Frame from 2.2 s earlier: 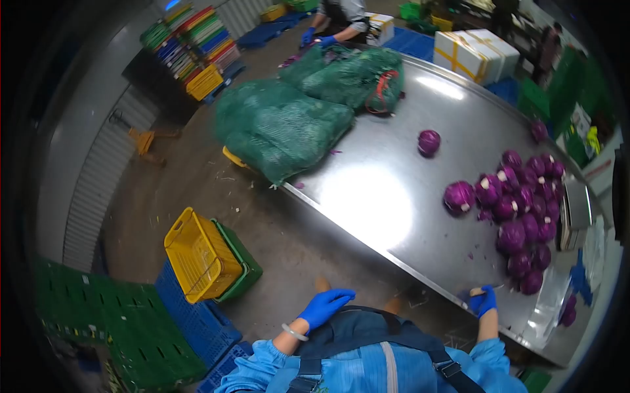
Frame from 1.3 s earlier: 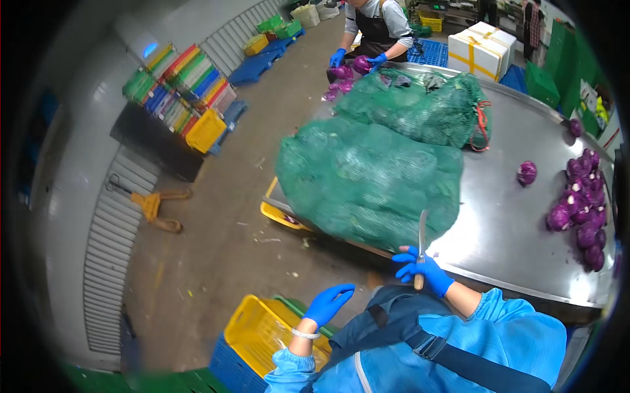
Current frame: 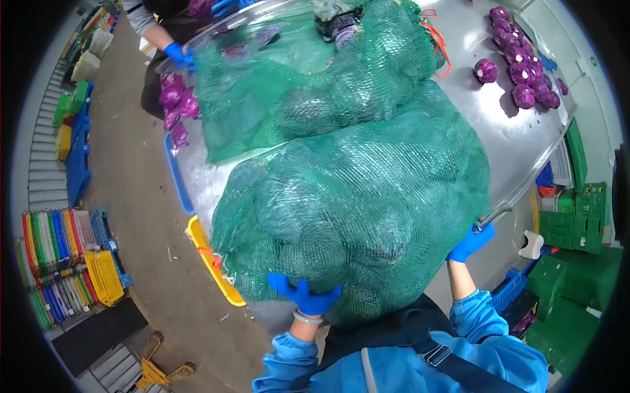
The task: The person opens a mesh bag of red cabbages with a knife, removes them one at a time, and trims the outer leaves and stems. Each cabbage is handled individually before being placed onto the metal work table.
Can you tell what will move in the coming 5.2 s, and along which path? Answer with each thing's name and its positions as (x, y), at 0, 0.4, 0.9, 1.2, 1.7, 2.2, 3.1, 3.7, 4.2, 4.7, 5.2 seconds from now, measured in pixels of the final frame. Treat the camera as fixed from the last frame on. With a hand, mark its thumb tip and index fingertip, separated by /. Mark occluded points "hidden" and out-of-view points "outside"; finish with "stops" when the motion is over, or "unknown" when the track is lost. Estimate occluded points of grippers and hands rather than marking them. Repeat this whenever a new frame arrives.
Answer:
curved knife with wooden handle: (491, 217) (485, 142) (471, 161) (435, 237) (376, 229) (459, 176) (497, 157) (298, 287) (258, 270) (260, 288) (347, 186)
green mesh bag of cabbages: (349, 216) (349, 159) (349, 140) (351, 133) (355, 128) (357, 135) (352, 135) (355, 133) (354, 131) (350, 133) (350, 136)
left hand: (338, 283)/(301, 278) (344, 199)/(300, 181) (342, 234)/(329, 232) (354, 203)/(334, 210) (337, 228)/(328, 244) (338, 235)/(330, 254) (338, 230)/(332, 251) (291, 191)/(287, 216) (262, 126)/(255, 140) (250, 85)/(252, 94) (342, 168)/(299, 132)
right hand: (474, 216)/(480, 216) (472, 148)/(480, 143) (461, 180)/(462, 170) (433, 255)/(436, 240) (409, 233)/(396, 221) (472, 190)/(468, 181) (502, 170)/(501, 164) (290, 294)/(287, 295) (250, 282)/(249, 285) (258, 300)/(259, 303) (334, 195)/(347, 163)

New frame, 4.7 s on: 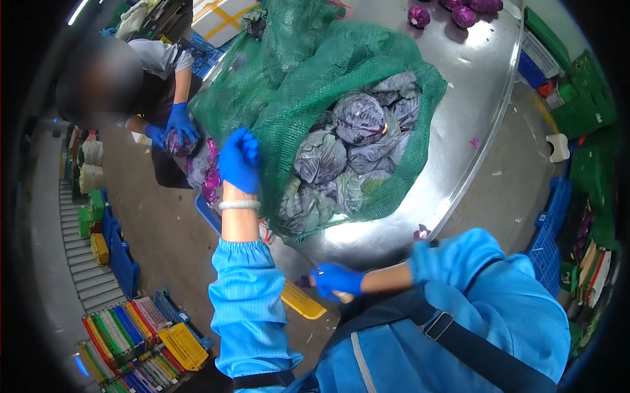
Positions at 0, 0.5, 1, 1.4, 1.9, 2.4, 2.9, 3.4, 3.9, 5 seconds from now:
curved knife with wooden handle: (310, 273) (344, 167) (357, 238) (362, 244) (365, 259) (355, 259) (345, 267) (341, 266) (337, 265) (334, 283)
red cabbage: (320, 157) (318, 152) (350, 256) (351, 266) (366, 274) (356, 276) (340, 277) (338, 275) (352, 284) (345, 275)
left hand: (239, 129)/(243, 135) (329, 155)/(289, 145) (349, 273)/(330, 261) (355, 286)/(333, 274) (377, 275)/(346, 276) (373, 281)/(336, 275) (358, 277)/(320, 280) (354, 276)/(318, 275) (328, 309)/(311, 318) (362, 272)/(328, 277)
right hand: (312, 283)/(314, 286) (335, 177)/(336, 150) (363, 262)/(349, 233) (366, 247)/(364, 238) (383, 272)/(377, 266) (373, 268)/(359, 258) (364, 267)/(358, 263) (375, 255)/(370, 252) (348, 281)/(350, 269) (352, 274)/(336, 274)

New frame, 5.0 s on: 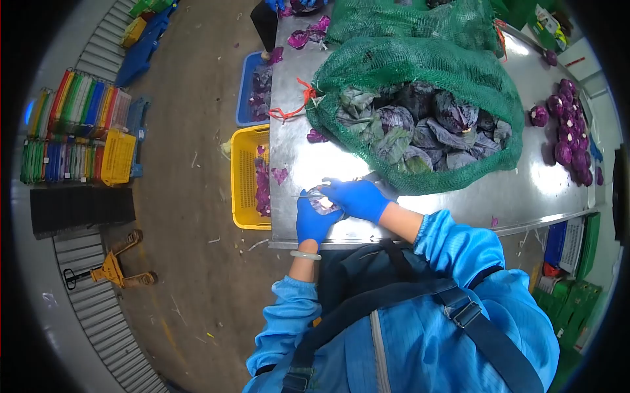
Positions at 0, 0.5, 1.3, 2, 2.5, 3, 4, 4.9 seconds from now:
curved knife with wooden handle: (313, 195) (336, 149) (313, 178) (322, 174) (318, 153) (311, 204) (324, 169) (327, 173)
red cabbage: (322, 202) (329, 205) (324, 195) (314, 195) (324, 186) (318, 200) (336, 208) (328, 194)
left hand: (340, 211)/(307, 189) (333, 229)/(306, 211) (340, 204)/(310, 184) (322, 202)/(292, 191) (329, 205)/(302, 176) (329, 217)/(302, 199) (346, 228)/(325, 188) (347, 203)/(312, 188)
right hand: (335, 202)/(323, 190) (340, 163)/(344, 154) (334, 189)/(329, 179) (341, 183)/(336, 174) (331, 162)/(329, 157) (327, 204)/(324, 186) (333, 185)/(330, 180) (336, 180)/(333, 172)

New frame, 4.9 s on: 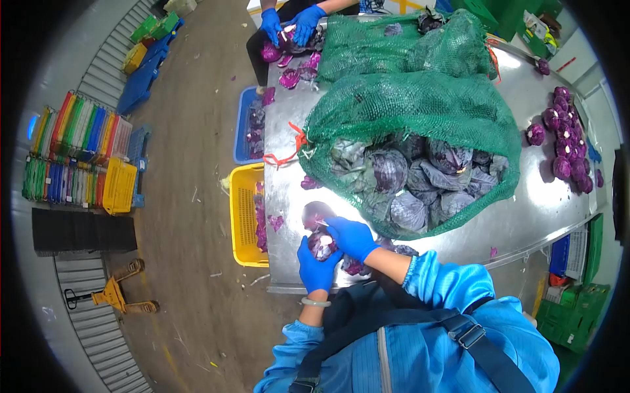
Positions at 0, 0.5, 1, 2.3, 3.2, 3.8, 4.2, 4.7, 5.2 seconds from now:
curved knife with wooden handle: (321, 223) (342, 217) (372, 209) (330, 271) (412, 221) (519, 253) (448, 200) (436, 201) (347, 229)
red cabbage: (323, 244) (294, 247) (349, 228) (333, 233) (417, 244) (516, 234) (552, 181) (552, 181) hidden
red cabbage: (408, 211) (408, 211) (408, 211) (408, 211) (408, 211) (408, 211) (412, 214) (409, 218) (322, 249)
bunch of loose cabbage leaves: (356, 262) (356, 262) (356, 262) hidden hidden (285, 186) (264, 191) stops
left hand: (341, 252)/(307, 237) (314, 263)/(264, 234) (330, 250)/(319, 232) (305, 242)/(315, 223) (382, 270)/(332, 203) (300, 212)/(292, 199) (398, 206)/(388, 200) (391, 214)/(378, 191) (333, 264)/(312, 232)
right hand: (330, 230)/(327, 221) (343, 215)/(347, 213) (356, 231)/(359, 240) (349, 251)/(355, 238) (396, 258)/(383, 221) (523, 240)/(518, 235) (442, 203)/(439, 198) (417, 228)/(436, 204) (352, 249)/(353, 233)

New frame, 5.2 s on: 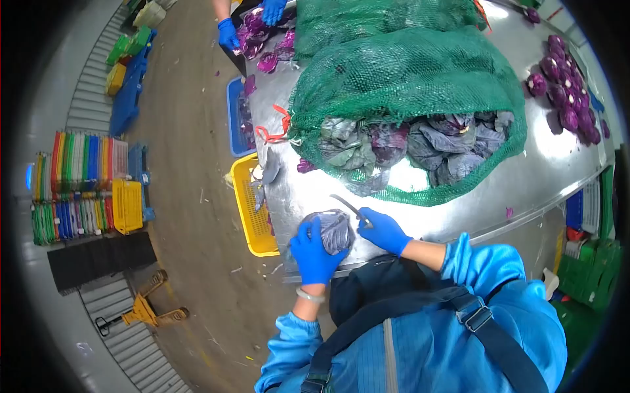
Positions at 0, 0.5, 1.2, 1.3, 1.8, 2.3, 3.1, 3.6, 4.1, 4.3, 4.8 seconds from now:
curved knife with wooden handle: (351, 208) (338, 220) (360, 201) (358, 195) (338, 213) (331, 201) (336, 192) (331, 198) (345, 177) (344, 197) (349, 198)
red cabbage: (329, 234) (325, 227) (324, 227) (342, 223) (343, 230) (335, 229) (345, 236) (336, 222) (348, 213) (343, 228) (344, 227)
left hand: (342, 248)/(314, 218) (342, 241)/(305, 218) (332, 245)/(305, 216) (339, 244)/(317, 213) (358, 237)/(323, 219) (338, 240)/(313, 236) (356, 255)/(323, 230) (339, 244)/(319, 228) (364, 229)/(330, 199) (353, 249)/(325, 214) (356, 243)/(322, 218)
right hand: (360, 228)/(358, 211) (358, 232)/(353, 226) (371, 222)/(369, 204) (355, 222)/(357, 195) (353, 223)/(349, 209) (342, 230)/(341, 204) (351, 205)/(346, 193) (344, 229)/(341, 197) (358, 201)/(357, 191) (359, 206)/(356, 195) (359, 218)/(358, 204)

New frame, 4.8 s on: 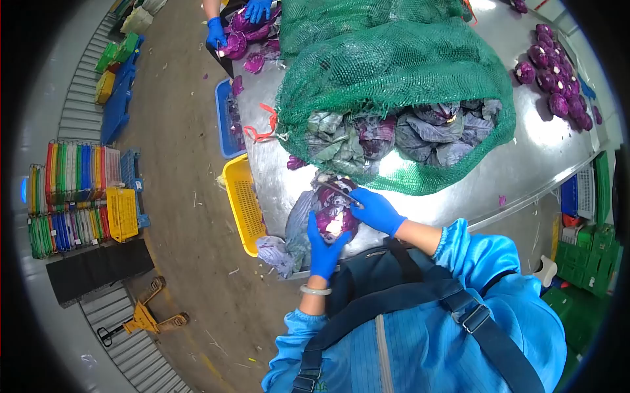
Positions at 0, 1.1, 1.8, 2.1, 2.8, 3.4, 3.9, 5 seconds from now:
curved knife with wooden handle: (340, 193) (326, 233) (353, 180) (373, 166) (338, 204) (326, 194) (343, 187) (383, 196)
red cabbage: (336, 221) (339, 232) (343, 234) (313, 214) (334, 223) (336, 219) (312, 227) (378, 229)
left hand: (349, 237)/(313, 214) (353, 254)/(321, 208) (352, 264)/(320, 210) (303, 239)/(301, 208) (350, 236)/(315, 212) (352, 227)/(315, 209) (332, 243)/(281, 211) (368, 243)/(360, 214)
right hand: (350, 211)/(349, 198) (344, 234)/(338, 215) (366, 216)/(362, 204) (380, 191)/(381, 166) (358, 214)/(351, 199) (346, 209)/(337, 193) (349, 198)/(354, 173) (390, 239)/(383, 213)

